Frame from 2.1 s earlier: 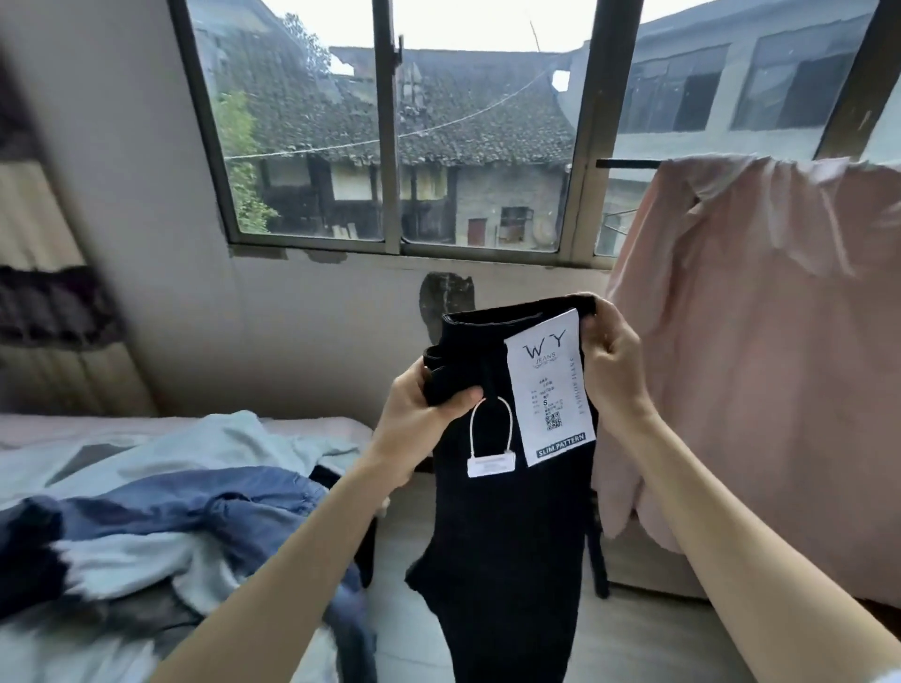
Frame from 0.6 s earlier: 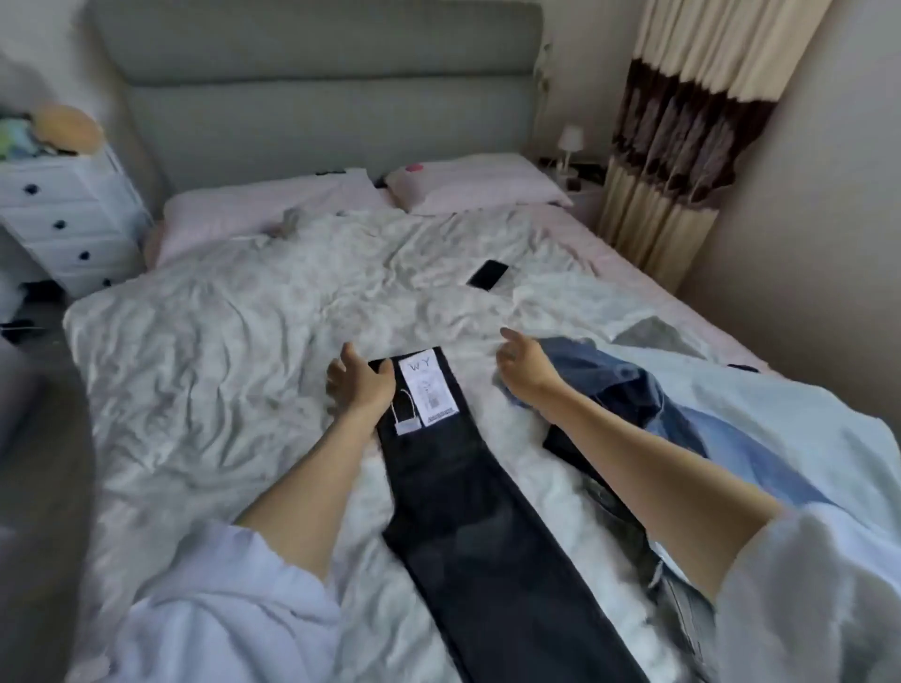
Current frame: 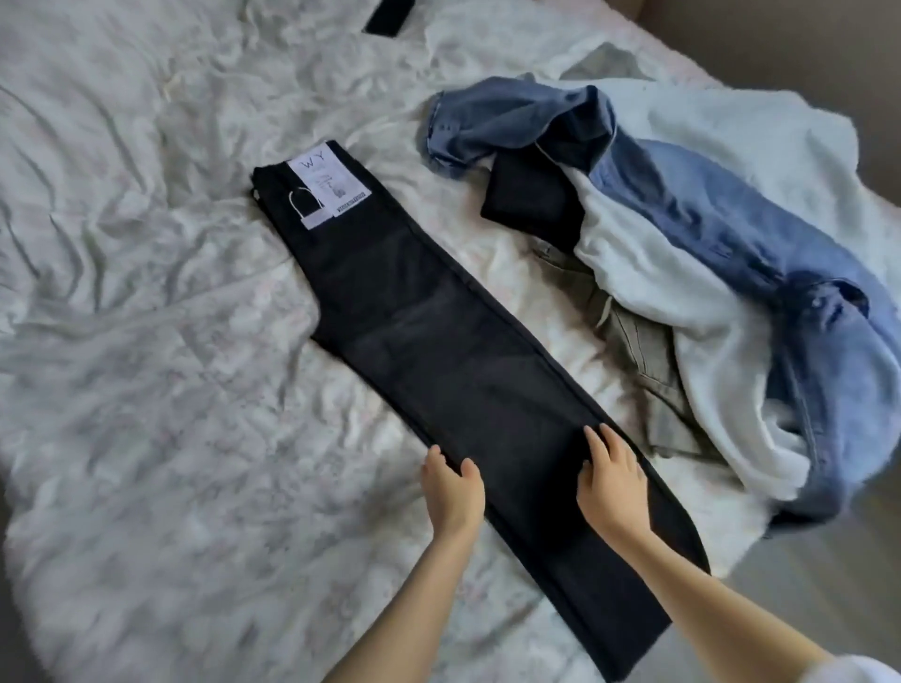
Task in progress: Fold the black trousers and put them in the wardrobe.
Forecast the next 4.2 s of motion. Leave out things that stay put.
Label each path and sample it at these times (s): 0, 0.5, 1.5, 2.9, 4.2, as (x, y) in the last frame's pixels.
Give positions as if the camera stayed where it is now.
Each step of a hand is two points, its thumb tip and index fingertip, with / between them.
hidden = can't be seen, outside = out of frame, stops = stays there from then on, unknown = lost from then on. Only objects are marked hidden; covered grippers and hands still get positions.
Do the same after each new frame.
black trousers: (465, 380) (446, 376) (455, 387) (457, 405) (488, 408)
left hand: (461, 458)/(437, 443) (538, 548)/(543, 590) (584, 614)/(559, 560) (316, 231)/(295, 235) (366, 348)/(354, 338)
right hand: (588, 462)/(591, 426) (695, 557)/(691, 532) (731, 641)/(729, 583) (402, 306)/(390, 278) (490, 316)/(488, 317)

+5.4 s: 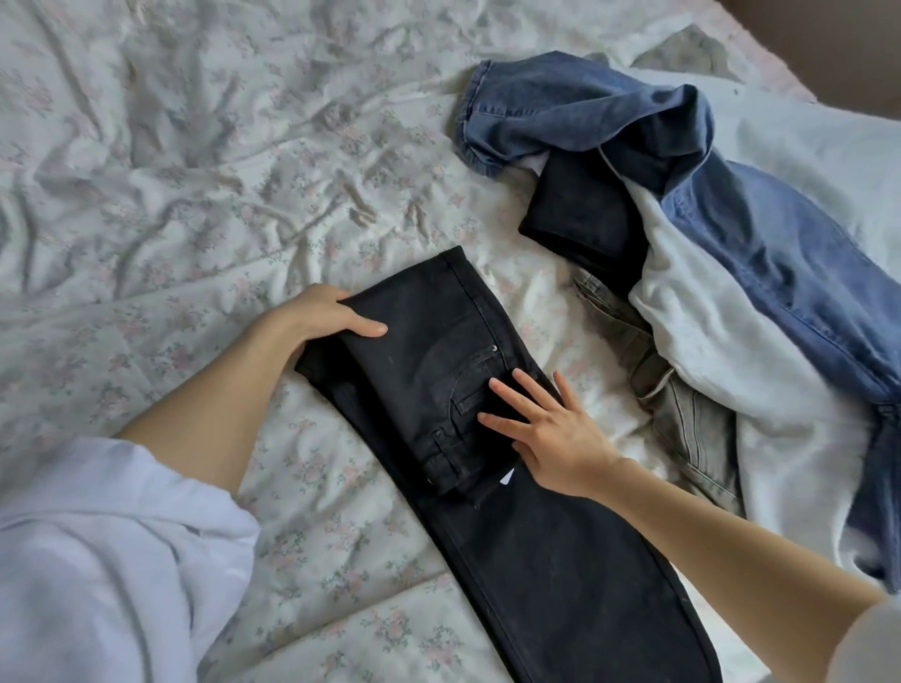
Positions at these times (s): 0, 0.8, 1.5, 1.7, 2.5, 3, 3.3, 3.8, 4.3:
black trousers: (493, 458) (526, 493) (502, 485) (563, 560) (563, 599) (555, 574) (558, 566) (454, 417) (541, 529)
left hand: (386, 337)/(375, 318) (387, 346)/(408, 295) (374, 414)/(383, 368) (470, 511)/(468, 458) (466, 524)/(432, 453) (468, 493)/(447, 454) (472, 499)/(444, 456) (360, 306)/(311, 246) (462, 556)/(461, 502)
right hand: (513, 443)/(475, 412) (509, 259)/(494, 248) (502, 282)/(500, 277) (596, 356)/(582, 337) (637, 590)/(652, 515) (554, 469)/(517, 416) (526, 439)/(492, 392) (437, 241)/(427, 200) (622, 448)/(608, 394)

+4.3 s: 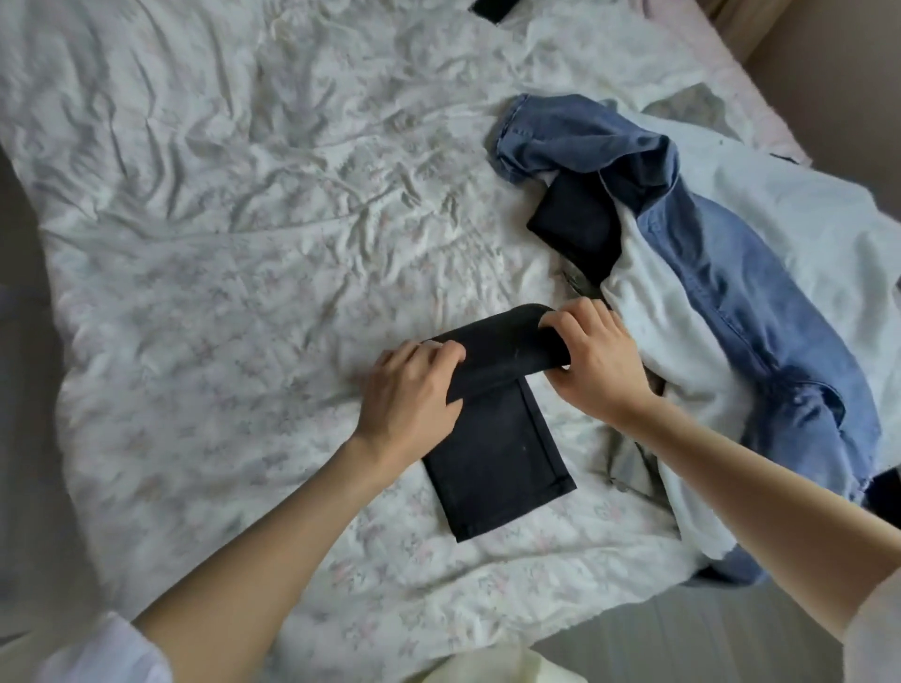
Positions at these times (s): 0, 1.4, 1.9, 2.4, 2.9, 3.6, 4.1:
black trousers: (493, 394) (494, 446) (407, 397) hidden hidden hidden hidden
left hand: (443, 403)/(448, 364) (478, 391)/(465, 368) (327, 369)/(277, 359) unknown
right hand: (554, 361)/(546, 321) (552, 485)/(582, 479) (507, 399)/(543, 349) unknown

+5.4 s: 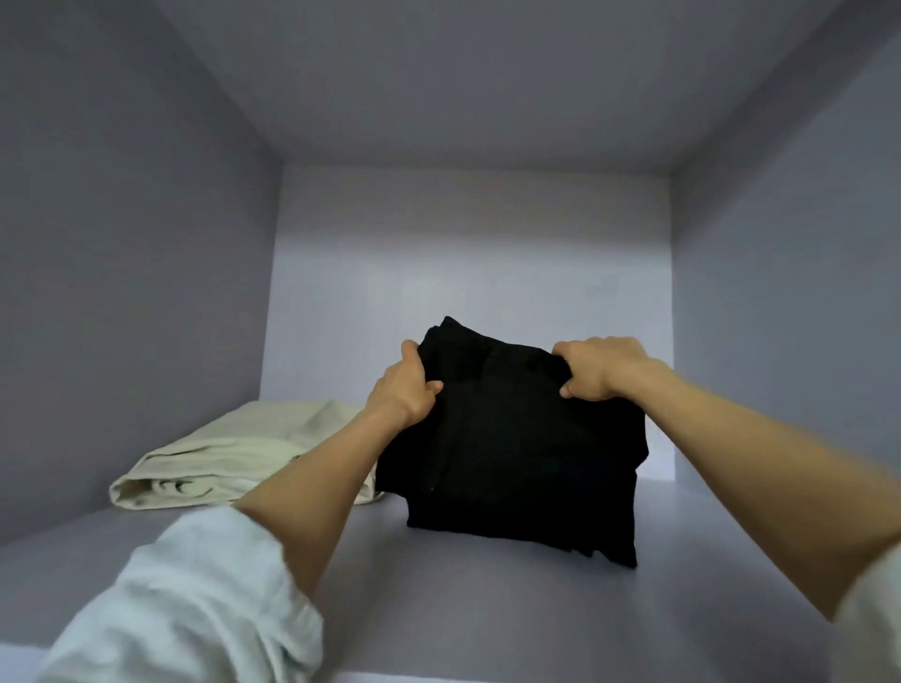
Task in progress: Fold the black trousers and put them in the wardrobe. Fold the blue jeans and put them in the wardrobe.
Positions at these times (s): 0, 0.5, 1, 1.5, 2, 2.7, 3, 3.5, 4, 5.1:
black trousers: (521, 451) (501, 473) (483, 470) (463, 496) hidden hidden hidden hidden hidden hidden
left hand: (434, 381)/(414, 362) (484, 456)/(472, 429) (471, 488)/(460, 451) (373, 483)/(366, 423) unknown
right hand: (563, 380)/(555, 357) (516, 463)/(518, 449) (500, 498)/(490, 462) (483, 484)/(464, 483) unknown

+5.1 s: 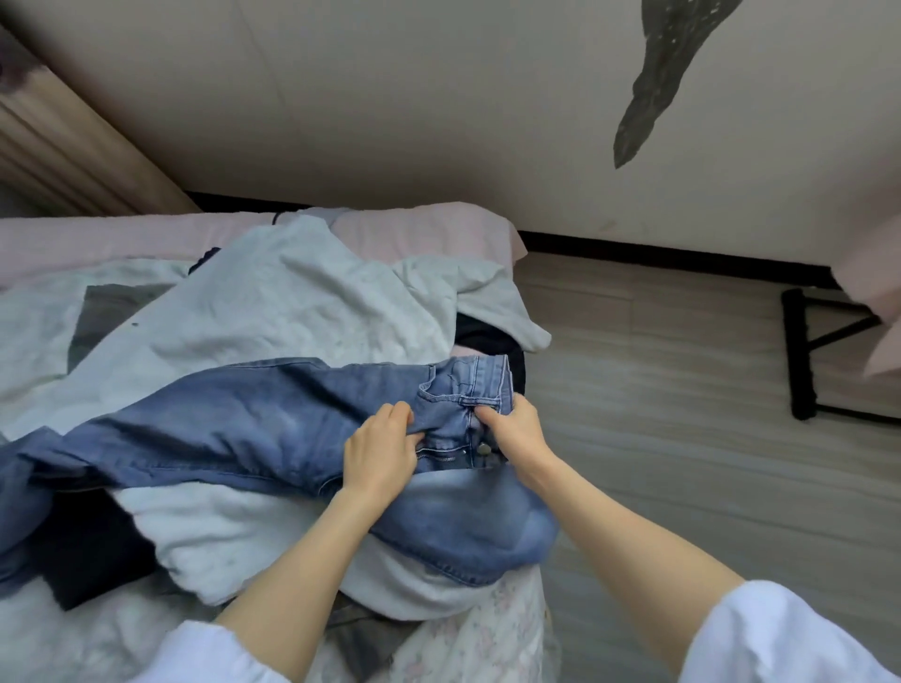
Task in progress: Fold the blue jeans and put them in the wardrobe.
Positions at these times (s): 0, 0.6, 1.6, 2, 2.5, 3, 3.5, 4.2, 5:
blue jeans: (310, 430) outside hidden hidden hidden hidden hidden hidden hidden
left hand: (418, 420)/(406, 413) (422, 646)/(235, 506) unknown
right hand: (478, 408)/(481, 405) (504, 604)/(429, 553) unknown

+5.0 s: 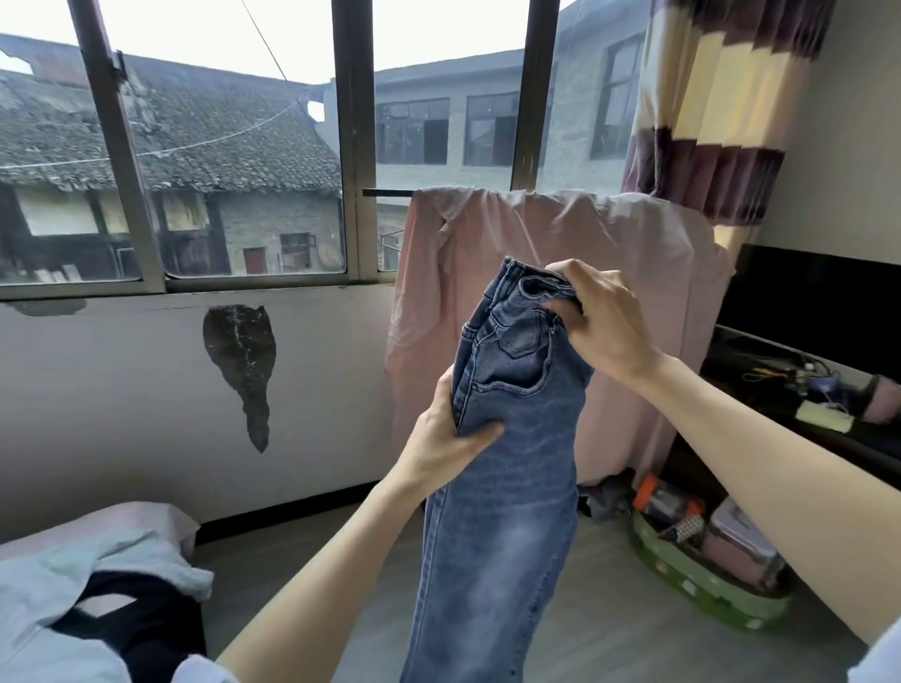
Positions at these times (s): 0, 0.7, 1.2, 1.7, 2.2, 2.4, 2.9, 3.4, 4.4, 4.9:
blue jeans: (504, 500) (442, 584) outside hidden hidden hidden outside outside outside outside
left hand: (497, 429)/(475, 365) (395, 418)/(395, 407) outside unknown
right hand: (541, 288)/(546, 274) (460, 379)/(482, 323) (24, 477)/(9, 456) unknown

